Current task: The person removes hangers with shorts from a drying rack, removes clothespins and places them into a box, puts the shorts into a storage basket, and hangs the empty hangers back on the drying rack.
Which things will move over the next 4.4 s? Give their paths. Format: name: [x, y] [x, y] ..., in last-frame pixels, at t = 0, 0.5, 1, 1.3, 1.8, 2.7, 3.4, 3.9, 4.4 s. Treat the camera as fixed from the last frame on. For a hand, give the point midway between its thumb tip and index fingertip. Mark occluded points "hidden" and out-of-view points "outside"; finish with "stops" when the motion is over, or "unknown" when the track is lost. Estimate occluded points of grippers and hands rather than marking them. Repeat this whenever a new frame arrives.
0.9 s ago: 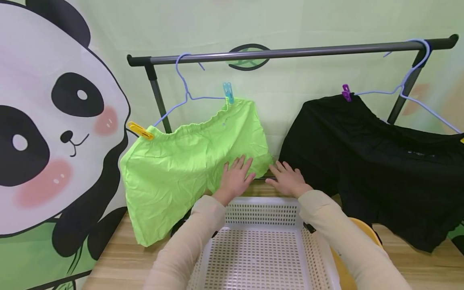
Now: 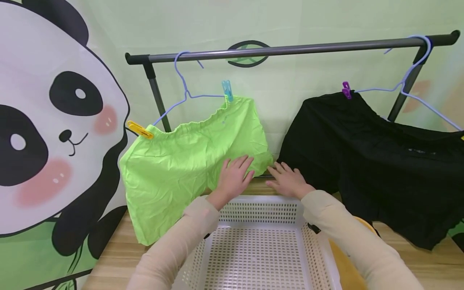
left hand: [249, 163] [246, 161] [238, 155] [233, 154] [220, 148] [192, 135] [163, 129] [141, 129] [140, 136]

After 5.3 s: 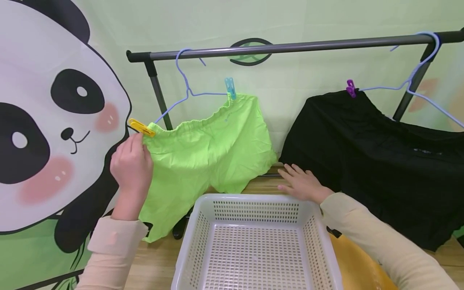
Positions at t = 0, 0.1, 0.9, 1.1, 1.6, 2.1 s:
light blue wire hanger: [188, 90] [189, 90] [189, 90] [188, 91] [185, 85] [182, 77]
yellow clothespin: [141, 127] [141, 127] [143, 128] [138, 126] [131, 118] [129, 112]
left hand: [145, 139] [145, 139] [141, 137] [136, 136] [129, 131] [127, 125]

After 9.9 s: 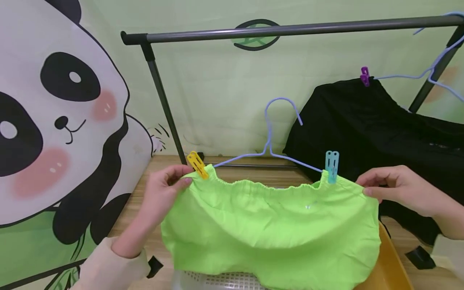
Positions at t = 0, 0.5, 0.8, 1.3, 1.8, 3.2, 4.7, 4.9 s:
neon green shorts: [272, 232] [267, 241] [264, 243] stops
light blue wire hanger: [269, 146] [256, 166] [253, 172] [252, 178] stops
yellow clothespin: [198, 165] [194, 182] [194, 188] [196, 193] stops
turquoise clothespin: [331, 167] [311, 183] [306, 190] [303, 195] stops
left hand: [193, 174] [191, 188] [191, 193] [193, 198] stops
right hand: [347, 185] [326, 198] [319, 204] [316, 208] [315, 209] [312, 193] [291, 184] [291, 184]

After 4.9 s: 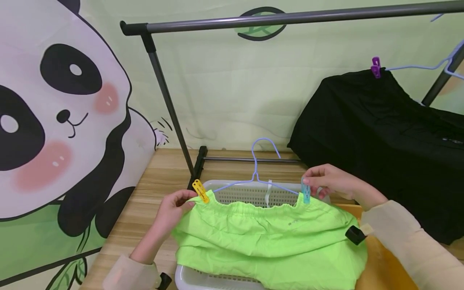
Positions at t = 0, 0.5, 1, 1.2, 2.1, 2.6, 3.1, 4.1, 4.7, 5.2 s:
light blue wire hanger: [256, 175] [255, 175] [255, 175] [254, 176] [252, 175] [250, 176] [247, 175] [241, 175] stops
yellow clothespin: [201, 191] [200, 191] [200, 193] [200, 193] [198, 193] [196, 194] [194, 193] [187, 194] stops
turquoise clothespin: [306, 191] [306, 191] [306, 191] [306, 190] [310, 180] [320, 178] [333, 180] [355, 194] [361, 214] [360, 226]
left hand: [196, 195] [196, 196] [196, 197] [196, 197] [194, 197] [193, 198] [191, 198] [185, 198] stops
right hand: [295, 180] [296, 178] [296, 179] [297, 178] [303, 167] [311, 166] [321, 167] [340, 180] [342, 199] [340, 210]

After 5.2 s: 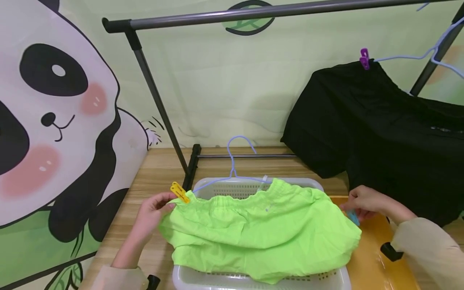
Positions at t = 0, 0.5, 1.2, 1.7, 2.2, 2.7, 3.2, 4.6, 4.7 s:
neon green shorts: [259, 231] [258, 231] [258, 231] [258, 232] [258, 232] [253, 233] [247, 233] stops
turquoise clothespin: [353, 217] [356, 228] [359, 242] [356, 239] [352, 234] stops
right hand: [333, 203] [336, 213] [334, 219] unknown

